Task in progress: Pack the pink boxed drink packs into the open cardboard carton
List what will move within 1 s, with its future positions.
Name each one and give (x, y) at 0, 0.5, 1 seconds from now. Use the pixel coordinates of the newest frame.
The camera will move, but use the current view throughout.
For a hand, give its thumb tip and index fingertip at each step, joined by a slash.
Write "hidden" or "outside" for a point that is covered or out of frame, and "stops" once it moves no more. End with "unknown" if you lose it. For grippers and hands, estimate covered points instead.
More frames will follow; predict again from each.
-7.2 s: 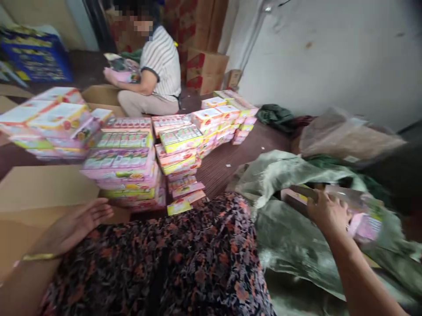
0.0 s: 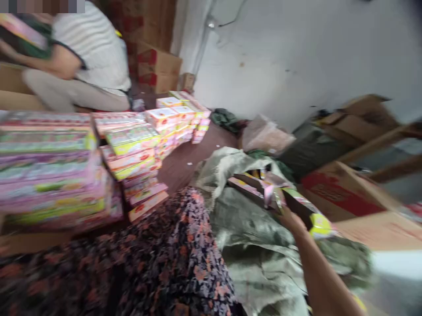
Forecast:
peach-pink drink pack box: (148, 205) (148, 205) (150, 215)

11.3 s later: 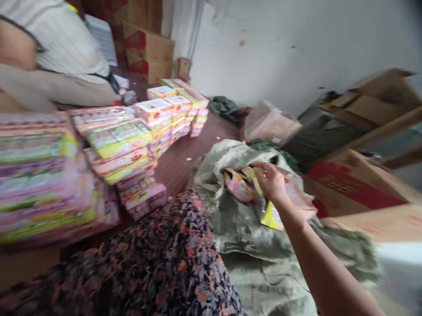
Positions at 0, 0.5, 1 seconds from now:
pink-purple passion fruit drink pack box: (147, 202) (143, 203) (128, 204)
right hand: (253, 171)/(249, 168) (146, 208)/(137, 198) (146, 209)/(141, 198)

